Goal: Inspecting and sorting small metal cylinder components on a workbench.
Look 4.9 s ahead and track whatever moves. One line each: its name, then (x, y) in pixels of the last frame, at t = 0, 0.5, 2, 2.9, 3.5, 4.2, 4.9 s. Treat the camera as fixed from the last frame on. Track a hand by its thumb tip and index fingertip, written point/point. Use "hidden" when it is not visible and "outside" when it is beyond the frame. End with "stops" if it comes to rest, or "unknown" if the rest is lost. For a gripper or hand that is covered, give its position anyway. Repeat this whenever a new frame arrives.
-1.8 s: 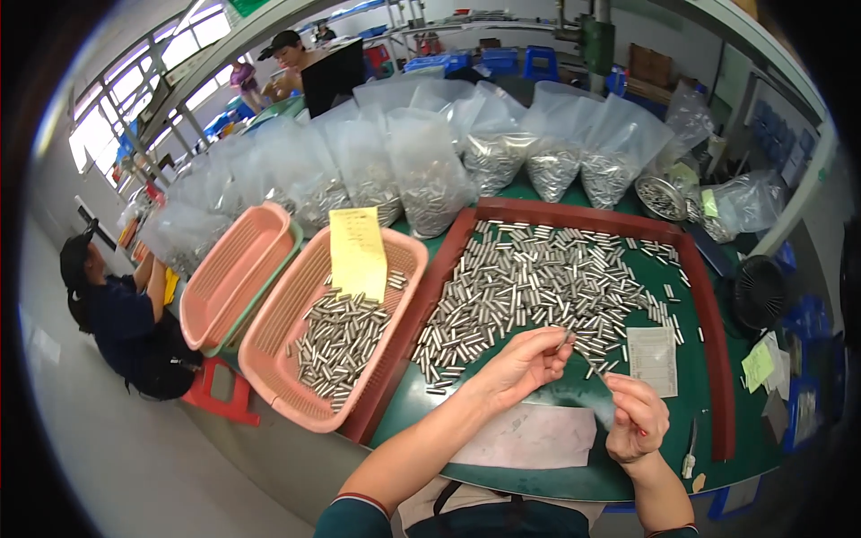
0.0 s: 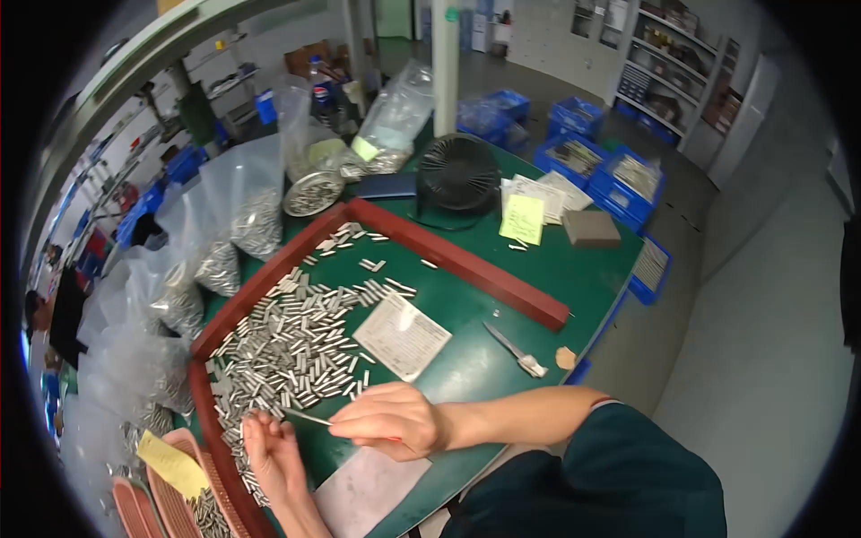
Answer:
red-handled needle file: (342, 426) (354, 419) (350, 423) (367, 381) (374, 374) (361, 378) (361, 375)
small metal cylinder: (278, 417) (326, 425) (308, 400) (313, 381) (324, 380) (322, 384) (312, 377)
left hand: (245, 420)/(250, 415) (321, 426)/(318, 420) (303, 409)/(299, 403) (320, 392)/(315, 383) (326, 399)/(321, 387) (333, 397)/(326, 389) (322, 393)/(316, 384)
right hand: (350, 440)/(337, 426) (351, 425)/(352, 409) (360, 439)/(355, 424) (387, 386)/(372, 377) (386, 378)/(385, 368) (381, 377)/(379, 364) (386, 373)/(386, 358)

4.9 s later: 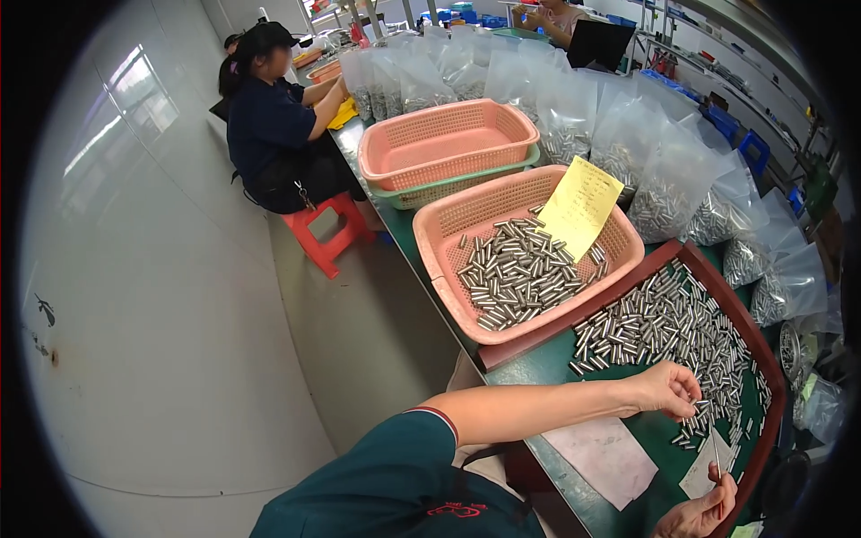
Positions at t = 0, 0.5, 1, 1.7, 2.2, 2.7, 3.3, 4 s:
red-handled needle file: (717, 464) (708, 461) (705, 464) (702, 465) (702, 465) (702, 464) (704, 469) (697, 465)
small metal cylinder: (700, 405) (699, 404) (693, 407) (692, 407) (690, 409) (692, 408) (696, 413) (678, 406)
right hand: (725, 490)/(726, 482) (713, 482)/(714, 472) (706, 485)/(712, 468) (704, 489)/(709, 472) (705, 490)/(710, 473) (701, 490)/(708, 471) (700, 496)/(707, 480) (690, 473)/(700, 469)

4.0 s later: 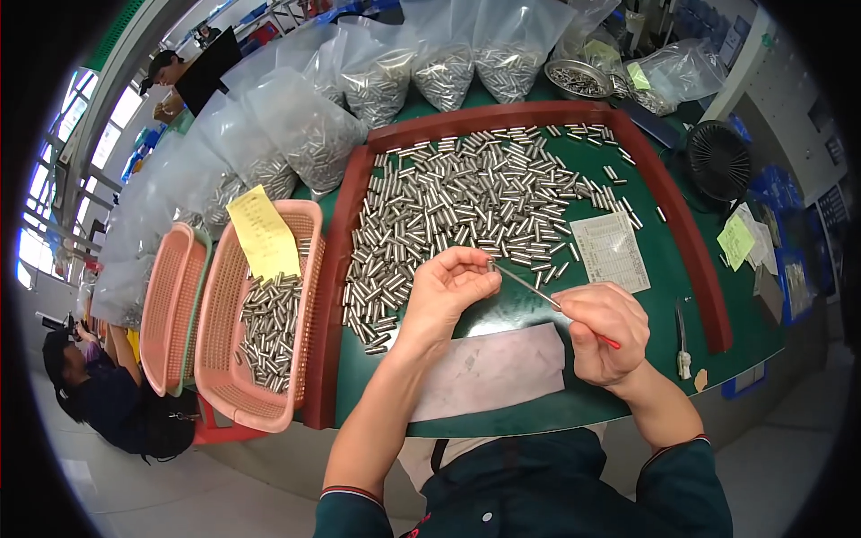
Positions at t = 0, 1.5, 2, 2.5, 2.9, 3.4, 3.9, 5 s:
red-handled needle file: (557, 307) (541, 305) (555, 307) (550, 304) (548, 313) (550, 303) (581, 296) (599, 281)
left hand: (492, 278)/(486, 262) (487, 271)/(475, 259) (478, 267)/(467, 259) (475, 269)/(470, 265) (478, 271)/(470, 262) (482, 273)/(473, 264) (484, 273)/(477, 263) (491, 278)/(493, 264)
right hand: (558, 321)/(565, 306) (535, 333)/(543, 313) (557, 325)/(565, 310) (547, 322)/(557, 310) (541, 348)/(549, 328) (548, 327)/(556, 313) (574, 321)/(580, 303) (592, 280)/(592, 273)

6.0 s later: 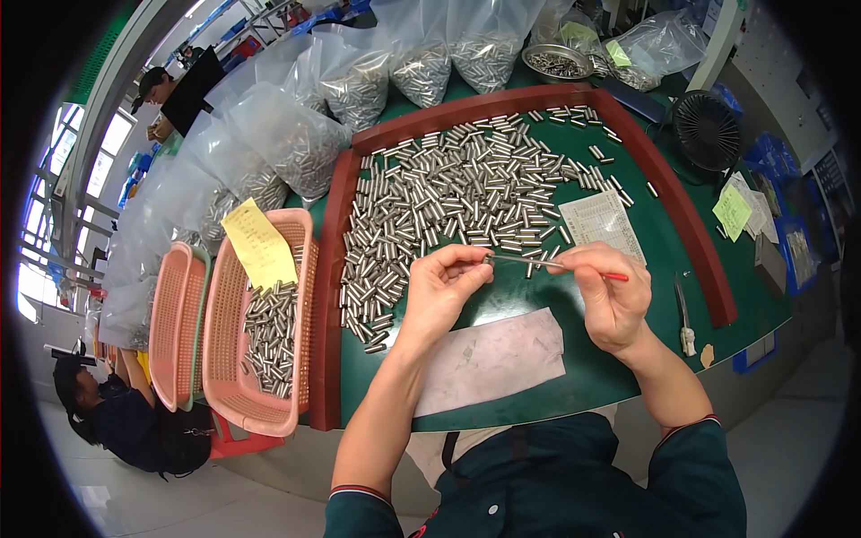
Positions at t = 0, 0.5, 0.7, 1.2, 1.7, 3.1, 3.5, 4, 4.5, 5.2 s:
red-handled needle file: (561, 266) (580, 246) (578, 249) (570, 256) (585, 253) (574, 259) (588, 252) (567, 280) (559, 282) (564, 290)
right hand: (569, 264)/(567, 262) (614, 231)/(596, 237) (604, 236)/(586, 240) (587, 246)/(576, 246) (619, 246)/(598, 242) (596, 249)/(578, 252) (614, 256)/(597, 251) (574, 283)/(574, 277) (559, 289)/(566, 282) (564, 301)/(572, 289)

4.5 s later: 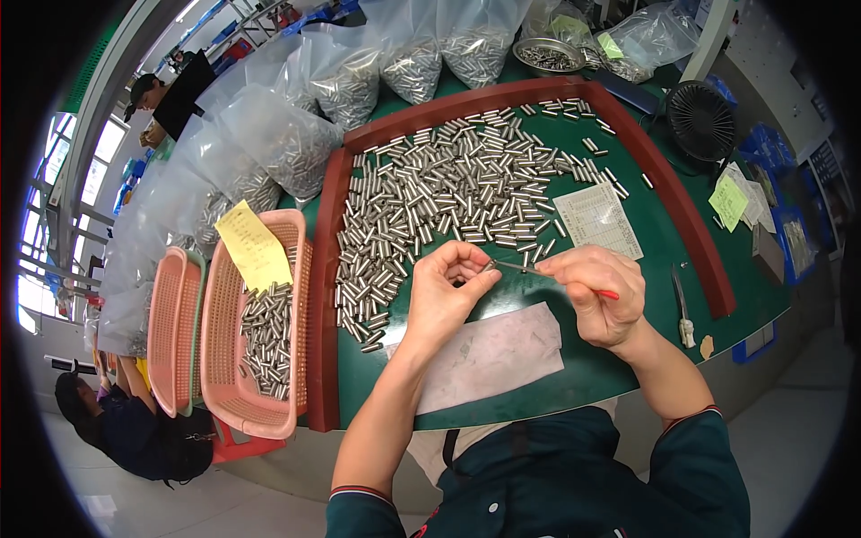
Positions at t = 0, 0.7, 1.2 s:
red-handled needle file: (554, 276) (559, 283) (549, 297)
right hand: (554, 283)/(561, 275) (560, 294)/(568, 282) (545, 315)/(552, 296)

